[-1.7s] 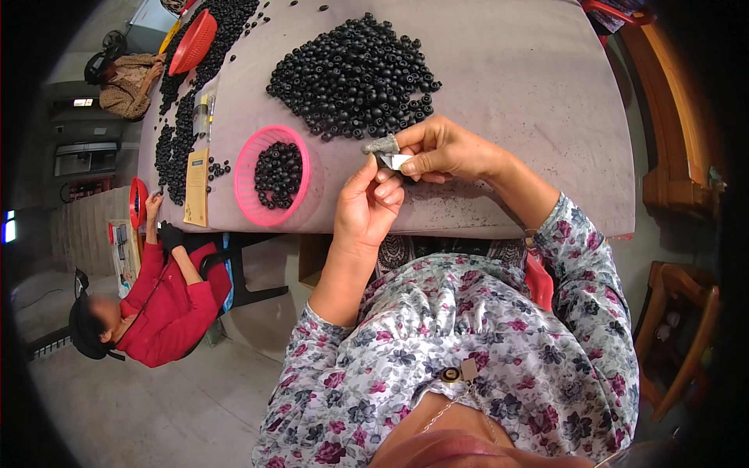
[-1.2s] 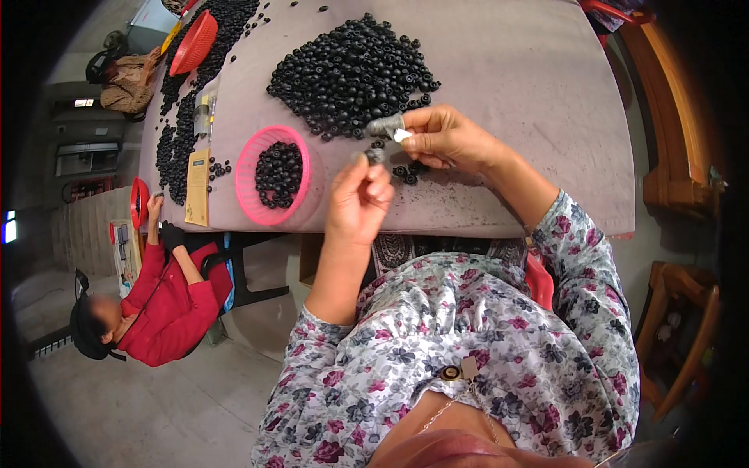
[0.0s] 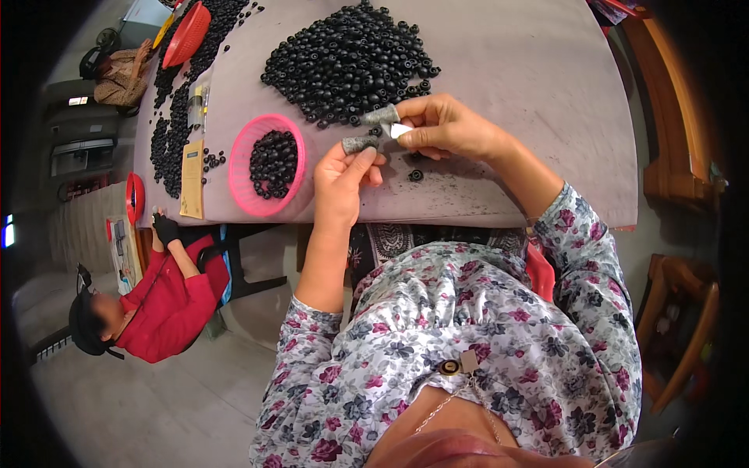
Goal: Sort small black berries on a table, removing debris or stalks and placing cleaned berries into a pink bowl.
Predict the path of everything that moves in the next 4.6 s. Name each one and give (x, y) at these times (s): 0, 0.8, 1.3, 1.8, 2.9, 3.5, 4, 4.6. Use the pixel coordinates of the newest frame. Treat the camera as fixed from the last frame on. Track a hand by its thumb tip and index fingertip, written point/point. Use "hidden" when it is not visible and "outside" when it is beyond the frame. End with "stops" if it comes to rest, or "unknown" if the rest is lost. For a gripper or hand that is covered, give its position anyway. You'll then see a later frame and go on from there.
small blade with white handle: (399, 131) (398, 152) (398, 151) (397, 152) (398, 149) (395, 150) (397, 154) (402, 126)
left hand: (371, 150)/(372, 147) (356, 148)/(369, 148) (358, 145)/(373, 150) (359, 145)/(375, 152) (361, 142)/(376, 147) (361, 143)/(381, 147) (360, 148)/(380, 149) (367, 146)/(383, 156)
right hand: (399, 141)/(382, 134) (400, 165)/(382, 154) (400, 166)/(381, 153) (397, 163)/(380, 155) (399, 160)/(380, 153) (399, 160)/(379, 155) (400, 161)/(377, 155) (405, 130)/(393, 134)

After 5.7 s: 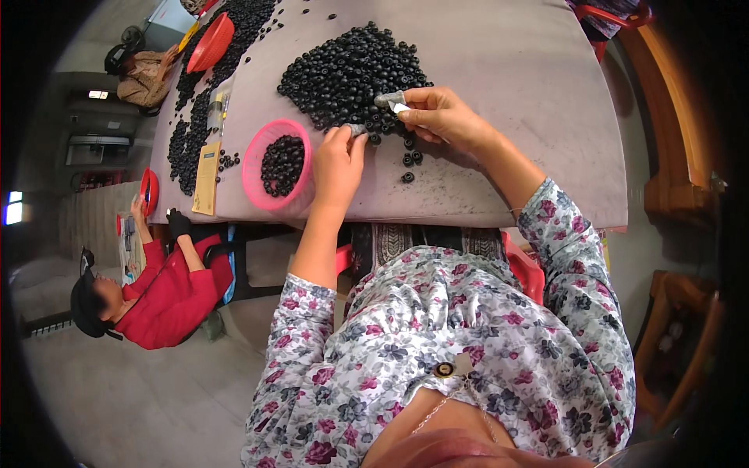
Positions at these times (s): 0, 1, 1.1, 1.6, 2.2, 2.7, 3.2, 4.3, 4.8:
small blade with white handle: (399, 109) (399, 142) (399, 139) (401, 144) (404, 148) stops
left hand: (365, 138)/(357, 140) (371, 137)/(381, 142) (371, 134)/(383, 139) (373, 135)/(384, 142) (374, 139)/(386, 147) (377, 140)/(387, 149) (373, 137)/(387, 147) stops
right hand: (398, 112)/(389, 113) (401, 148)/(385, 139) (401, 145)/(387, 139) (401, 151)/(388, 142) (404, 156)/(388, 142) (405, 155)/(393, 146) (405, 154)/(399, 151) (400, 156)/(388, 148) (399, 160)/(384, 146)

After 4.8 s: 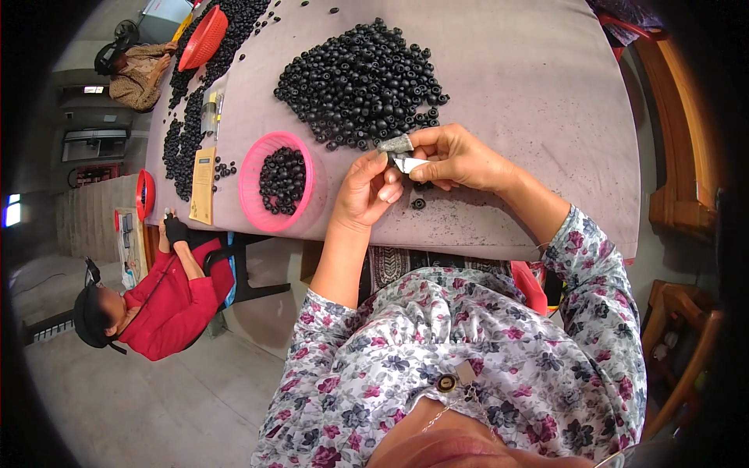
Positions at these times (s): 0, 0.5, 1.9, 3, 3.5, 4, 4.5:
small blade with white handle: (411, 164) (412, 154) (412, 142) (410, 166) (411, 164) (411, 164) (410, 157)
small black berry: hidden hidden (376, 145) (390, 155) (391, 157) stops
left hand: (377, 155)/(394, 154) (387, 158)/(400, 157) (378, 153)/(370, 155) (374, 151)/(387, 159) (377, 151)/(390, 158) stops
right hand: (410, 175)/(393, 159) (411, 161)/(397, 153) (411, 151)/(401, 142) (412, 177)/(391, 154) (413, 177)/(391, 156) (413, 174)/(398, 165) (412, 163)/(403, 164)

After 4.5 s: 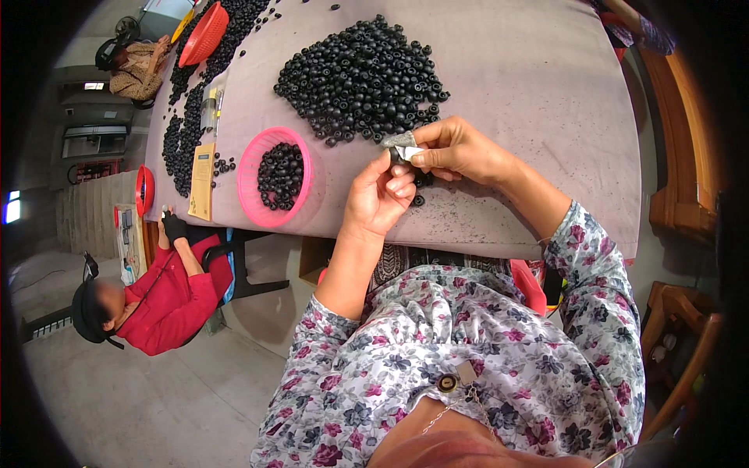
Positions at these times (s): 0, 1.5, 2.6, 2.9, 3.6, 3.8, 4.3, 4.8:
small black berry: (396, 156) (287, 153) hidden hidden hidden hidden hidden hidden
small black berry: hidden hidden (376, 146) (390, 150) stops
left hand: (382, 149)/(395, 154) (284, 157)/(287, 157) (375, 147)/(374, 153) (375, 146)/(386, 154) (378, 148)/(391, 156) (377, 148)/(391, 154) (379, 151)/(401, 149) (376, 153)/(393, 154)
right hand: (412, 159)/(403, 160) (412, 147)/(410, 151) (410, 155)/(398, 142) (407, 172)/(393, 152) (411, 174)/(389, 153) (411, 173)/(390, 153) (412, 169)/(394, 160) (413, 176)/(394, 160)

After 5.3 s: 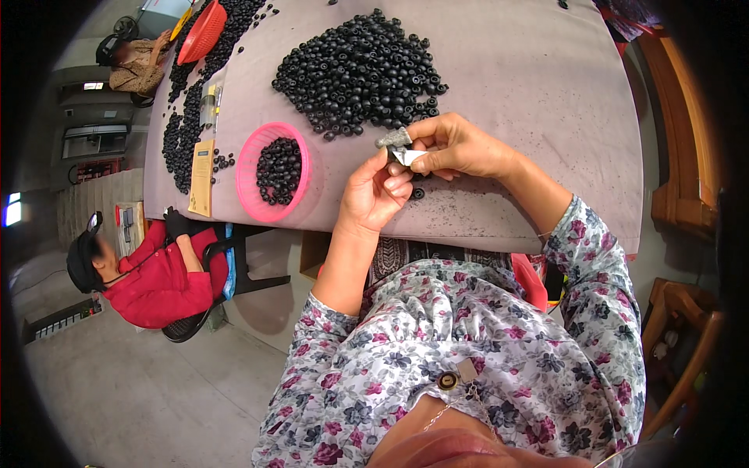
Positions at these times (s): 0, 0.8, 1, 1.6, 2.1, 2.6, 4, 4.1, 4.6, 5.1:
small blade with white handle: (411, 156) (409, 158) (409, 153) (409, 157) (412, 132) (411, 132) (411, 161) stops
small black berry: hidden hidden hidden hidden hidden (375, 140) (388, 151) (388, 151) (390, 151) hidden
left hand: (377, 148)/(395, 151) (378, 151)/(399, 151) (382, 152)/(412, 150) (377, 155)/(397, 156) (329, 147)/(325, 143) (378, 147)/(364, 147) (372, 149)/(386, 153) stops
right hand: (415, 168)/(394, 153) (411, 165)/(398, 161) (413, 162)/(399, 158) (410, 165)/(396, 159) (409, 139)/(404, 142) (410, 139)/(408, 143) (413, 170)/(388, 151) stops

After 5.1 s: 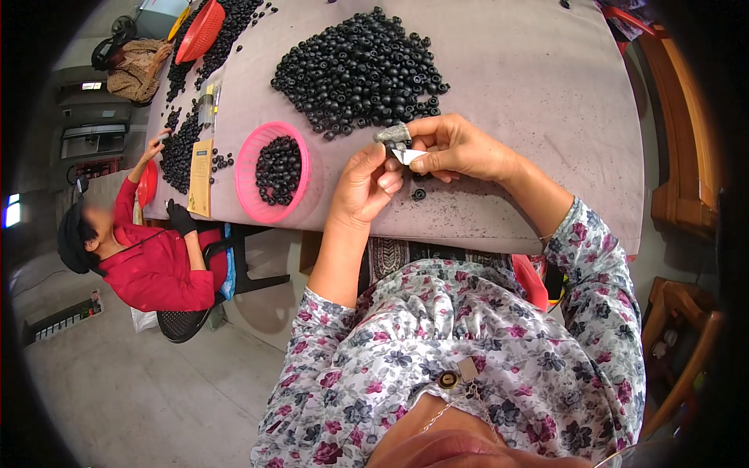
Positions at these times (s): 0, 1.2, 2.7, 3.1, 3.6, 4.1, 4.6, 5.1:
small blade with white handle: (410, 156) (411, 149) (414, 121) (414, 121) (414, 122) (412, 122) (410, 135) (409, 152)
small black berry: hidden hidden (404, 158) (398, 167) (403, 172) (395, 156) (378, 130) (391, 142)
right hand: (412, 167)/(390, 148) (414, 155)/(404, 155) (413, 130)/(413, 133) (412, 130)/(413, 133) (411, 131)/(413, 134) (412, 132)/(411, 134) (411, 144)/(400, 132) (410, 161)/(390, 141)

